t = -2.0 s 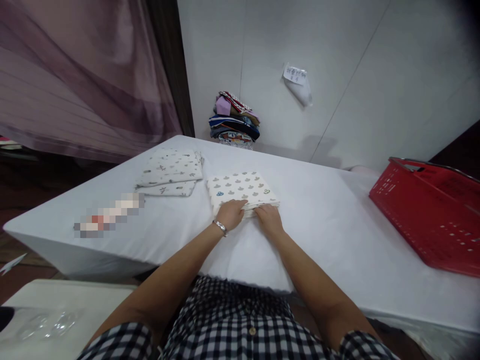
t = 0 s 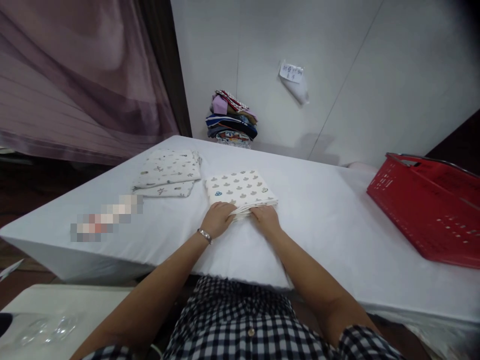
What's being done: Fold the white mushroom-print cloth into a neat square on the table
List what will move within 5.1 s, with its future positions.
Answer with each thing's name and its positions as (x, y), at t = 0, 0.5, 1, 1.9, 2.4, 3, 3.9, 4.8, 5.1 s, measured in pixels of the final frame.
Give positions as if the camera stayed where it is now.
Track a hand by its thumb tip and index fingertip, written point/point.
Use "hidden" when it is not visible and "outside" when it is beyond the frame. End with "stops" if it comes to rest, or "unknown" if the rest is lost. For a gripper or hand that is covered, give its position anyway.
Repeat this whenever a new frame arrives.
left hand: (233, 215)/(238, 210) (234, 216)/(239, 210) (235, 215)/(239, 211) (230, 213)/(232, 208) (231, 213)/(233, 209) (231, 213)/(233, 208) (218, 194)/(213, 190) (232, 199)/(228, 191) (217, 200)/(219, 196)
right hand: (252, 213)/(250, 212) (278, 202)/(274, 201) unknown

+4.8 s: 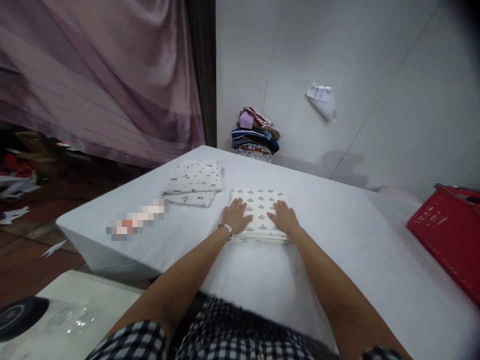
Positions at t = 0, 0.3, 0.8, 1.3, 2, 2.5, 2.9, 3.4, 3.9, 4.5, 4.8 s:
left hand: (252, 215)/(248, 205) (238, 214)/(239, 210) (227, 234)/(230, 230) (226, 231)/(231, 231) (226, 232)/(231, 230) (226, 232)/(232, 228) (225, 234)/(232, 228) (224, 235)/(229, 230) (224, 237)/(229, 234) (225, 240)/(231, 230) (231, 241)/(232, 228)
right hand: (269, 213)/(273, 204) (274, 213)/(275, 205) (267, 237)/(263, 228) (237, 249)/(232, 240) (224, 245)/(227, 233) (222, 246)/(230, 236) (221, 248)/(228, 236) (224, 247)/(231, 238) (222, 247)/(226, 238) (224, 250)/(229, 239) (228, 256)/(229, 237)

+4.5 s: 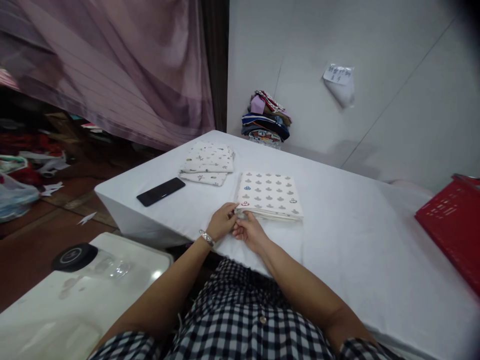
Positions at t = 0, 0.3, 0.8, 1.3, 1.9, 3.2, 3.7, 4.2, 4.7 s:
right hand: (235, 221)/(239, 213) (239, 225)/(239, 212) (239, 229)/(238, 211) (245, 231)/(242, 215) (261, 217)/(256, 206) (261, 214)/(253, 205) (262, 217)/(253, 212) (238, 202)/(235, 197) (238, 191)/(238, 183)

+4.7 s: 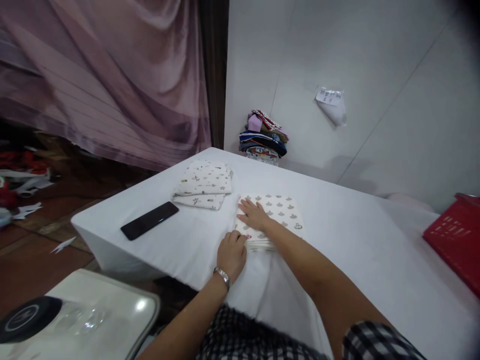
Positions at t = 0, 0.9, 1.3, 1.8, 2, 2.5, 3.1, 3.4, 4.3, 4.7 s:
right hand: (238, 216)/(237, 206) (237, 198)/(243, 195) (237, 196)/(244, 195) (246, 209)/(247, 200) (247, 209)/(248, 201) (282, 228)/(280, 217) (309, 230)/(309, 238) (307, 235)/(311, 245) (304, 239)/(310, 246) (304, 234)/(311, 241)

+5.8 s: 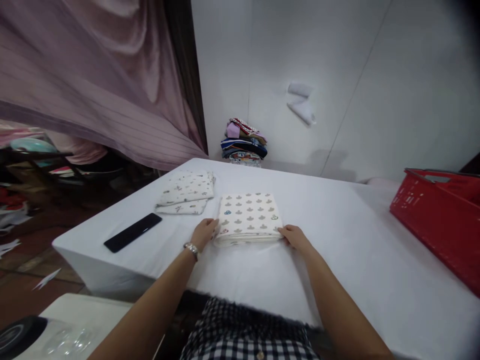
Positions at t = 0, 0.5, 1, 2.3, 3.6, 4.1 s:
white mushroom-print cloth: (249, 217) (249, 217) (248, 219) (249, 218) (250, 217) (257, 210)
left hand: (218, 221)/(215, 222) (226, 222)/(221, 214) (219, 223)/(217, 220) (232, 241)/(234, 245) (224, 213)/(218, 212) (241, 198)/(235, 201)
right hand: (278, 229)/(284, 237) (278, 231)/(283, 236) (280, 229)/(283, 224) (261, 234)/(257, 227) unknown

